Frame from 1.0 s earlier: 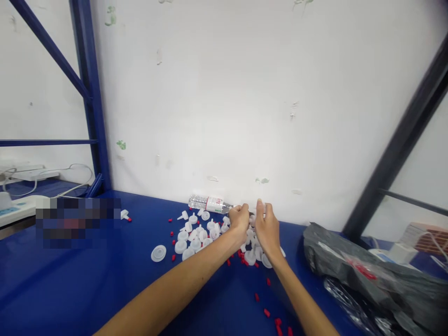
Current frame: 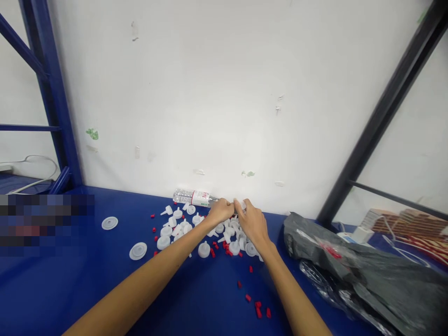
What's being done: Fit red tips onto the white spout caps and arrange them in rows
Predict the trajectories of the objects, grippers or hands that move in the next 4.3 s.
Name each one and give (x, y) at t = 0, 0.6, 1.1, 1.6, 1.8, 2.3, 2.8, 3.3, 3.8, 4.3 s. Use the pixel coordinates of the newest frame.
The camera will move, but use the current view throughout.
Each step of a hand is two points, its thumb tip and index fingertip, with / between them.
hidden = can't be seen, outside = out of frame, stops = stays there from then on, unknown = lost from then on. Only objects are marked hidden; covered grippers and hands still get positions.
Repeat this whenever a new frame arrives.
white spout cap: (110, 223) (110, 223) (110, 223) hidden hidden hidden (139, 240) (152, 237) stops
left hand: (237, 202)/(234, 202) (242, 206)/(240, 209) (212, 196)/(207, 196) (131, 213)/(127, 211) (150, 211)/(146, 210) (176, 210)/(178, 217) (162, 197)/(164, 209) (154, 199)/(152, 203) (155, 194)/(156, 198) (159, 207)/(155, 197)
right hand: (237, 201)/(240, 207) (240, 207)/(243, 214) (241, 203)/(244, 215) (242, 202)/(243, 214) (244, 201)/(243, 212) (243, 202)/(243, 214) (242, 203)/(242, 215) (263, 199)/(257, 208) (263, 200)/(259, 203) (259, 201)/(257, 199)

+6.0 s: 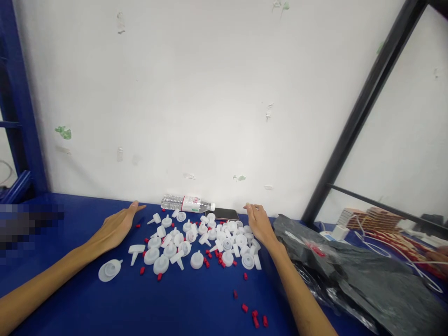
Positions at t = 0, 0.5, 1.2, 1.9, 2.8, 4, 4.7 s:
white spout cap: (197, 259) (197, 259) (197, 259) (187, 273) (190, 285) (187, 266) (185, 254)
left hand: (138, 202)/(145, 207) (142, 203)/(144, 207) (173, 250)/(182, 251) (183, 279)/(194, 269) (187, 296)/(197, 276) (189, 276)/(188, 268) (190, 259)/(189, 249)
right hand: (249, 206)/(243, 208) (247, 208)/(242, 209) (193, 254)/(194, 257) (197, 245)/(199, 249) (207, 256)/(211, 257) (193, 256)/(188, 247) (186, 252)/(184, 243)

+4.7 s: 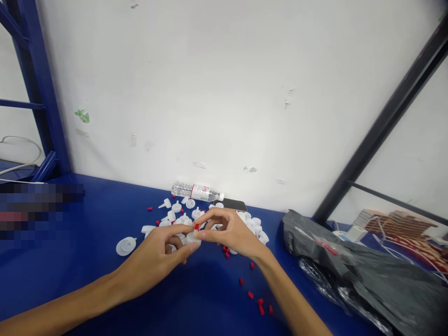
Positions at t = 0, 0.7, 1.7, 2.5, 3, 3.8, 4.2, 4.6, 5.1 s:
white spout cap: (193, 238) (193, 229) (195, 232) (135, 183) (134, 198) (129, 197) stops
white spout cap: (167, 203) (167, 203) (167, 203) (167, 203) (167, 203) (167, 203) (167, 203) (165, 202) (185, 222)
small red tip: (197, 226) (195, 216) (197, 219) (140, 177) hidden hidden (129, 191) stops
left hand: (200, 243)/(198, 234) (197, 228)/(194, 208) (198, 231)/(200, 211) (148, 186)/(145, 179) (141, 191)/(137, 191) (140, 189)/(136, 182) (166, 206)/(170, 199) (167, 201)/(164, 201) (186, 217)/(189, 220)
right hand: (196, 236)/(194, 227) (193, 240)/(192, 216) (194, 246)/(191, 219) (210, 206)/(206, 206) (210, 208)/(205, 209) (207, 212)/(203, 213) (205, 213)/(201, 214) (205, 214)/(201, 215) (187, 229)/(185, 215)

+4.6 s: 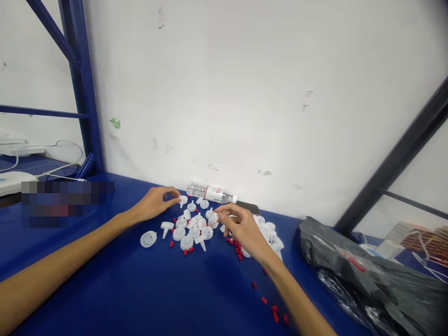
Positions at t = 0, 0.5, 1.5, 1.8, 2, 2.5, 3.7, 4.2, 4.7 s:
white spout cap: (183, 200) (202, 219) (214, 220) (213, 221) (212, 220) (211, 220) (143, 181) (140, 192) (141, 193)
small red tip: hidden hidden hidden hidden hidden (204, 214) (143, 175) (142, 181) (142, 187)
left hand: (183, 199)/(181, 200) (202, 215)/(204, 219) (199, 209)/(198, 211) (203, 216)/(203, 217) (203, 216)/(204, 217) (204, 216)/(206, 217) (147, 178)/(142, 175) (145, 188)/(141, 187) (147, 188)/(143, 190)
right hand: (219, 214)/(215, 215) (203, 227)/(201, 213) (211, 223)/(208, 210) (210, 227)/(206, 213) (209, 226)/(206, 212) (209, 226)/(206, 212) (221, 213)/(215, 203) (219, 214)/(213, 206) (203, 241)/(199, 235)

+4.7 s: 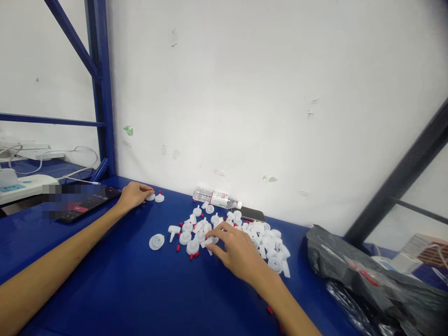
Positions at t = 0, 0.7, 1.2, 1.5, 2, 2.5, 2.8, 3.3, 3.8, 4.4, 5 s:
white spout cap: (206, 243) (223, 224) (224, 222) (221, 220) (216, 224) (210, 229) (181, 192) (171, 201) stops
white spout cap: (214, 237) (214, 237) (214, 237) (214, 237) (214, 237) (214, 237) (214, 237) (214, 237) (214, 237) (214, 238) (218, 228)
small red tip: (196, 255) (196, 255) (201, 254) (207, 221) (211, 218) (211, 218) (181, 184) hidden hidden hidden hidden
left hand: (156, 191)/(152, 194) (193, 215)/(193, 217) (198, 253)/(201, 260) (209, 223)/(207, 223) (211, 219)/(209, 217) (212, 220)/(211, 217) (184, 187)/(182, 185) (175, 196)/(171, 196) (176, 197)/(172, 195) (176, 195)/(173, 194) (188, 202)/(185, 205)
right hand: (209, 246)/(205, 239) (222, 225)/(228, 228) (224, 223)/(229, 227) (219, 221)/(224, 210) (218, 220)/(215, 218) (212, 223)/(208, 224) (226, 208)/(218, 213) (229, 207)/(222, 213) (230, 211)/(228, 225) (215, 242)/(213, 232) (215, 231)/(220, 226)

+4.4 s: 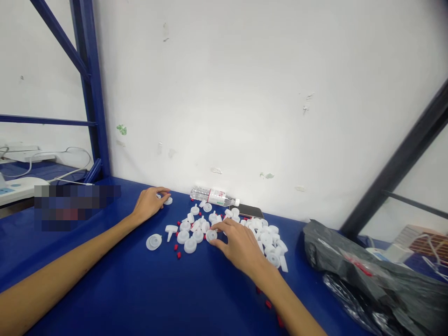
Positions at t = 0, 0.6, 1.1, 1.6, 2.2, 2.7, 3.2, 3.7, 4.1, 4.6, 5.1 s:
white spout cap: (211, 236) (216, 226) (218, 223) (215, 226) (206, 235) (206, 233) (186, 198) (178, 205) stops
white spout cap: (190, 245) (190, 245) (190, 245) (190, 245) (190, 245) (190, 245) (190, 245) (190, 245) (190, 245) (190, 245) (197, 254)
small red tip: (178, 255) (178, 255) (183, 253) (193, 237) (204, 220) (205, 224) (185, 191) hidden hidden hidden hidden
left hand: (173, 194)/(169, 194) (185, 201)/(182, 204) (183, 254)/(184, 255) unknown
right hand: (213, 240)/(211, 230) (213, 229)/(218, 224) (214, 227)/(215, 214) (209, 231)/(212, 222) (205, 236)/(201, 235) (207, 234)/(201, 232) (216, 225)/(208, 214) (218, 226)/(206, 224) (207, 237)/(197, 230) (199, 250)/(189, 234) (199, 250)/(198, 247)

